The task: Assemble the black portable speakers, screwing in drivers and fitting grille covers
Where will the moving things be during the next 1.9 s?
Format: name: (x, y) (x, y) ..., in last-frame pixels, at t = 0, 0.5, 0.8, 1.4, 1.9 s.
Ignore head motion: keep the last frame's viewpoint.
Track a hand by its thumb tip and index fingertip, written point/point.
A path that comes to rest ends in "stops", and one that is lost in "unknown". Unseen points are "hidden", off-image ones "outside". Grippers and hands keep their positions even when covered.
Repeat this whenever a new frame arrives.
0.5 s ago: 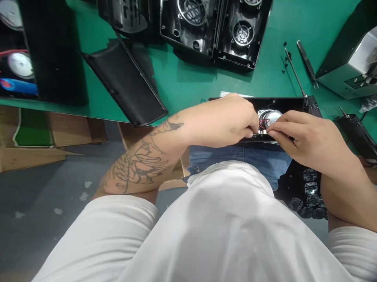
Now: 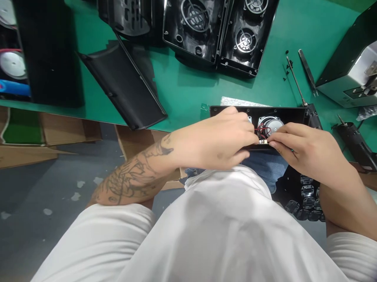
black electric screwdriver: (313, 118) (313, 118) (313, 118) (313, 118) outside
left hand: (247, 149)/(248, 151) (255, 147)/(244, 152) (252, 145)/(244, 150) (251, 146)/(247, 148) (255, 148)/(250, 143)
right hand: (273, 138)/(270, 140) (271, 141)/(269, 142) (287, 138)/(279, 140) (316, 144)/(332, 131) (352, 156)/outside

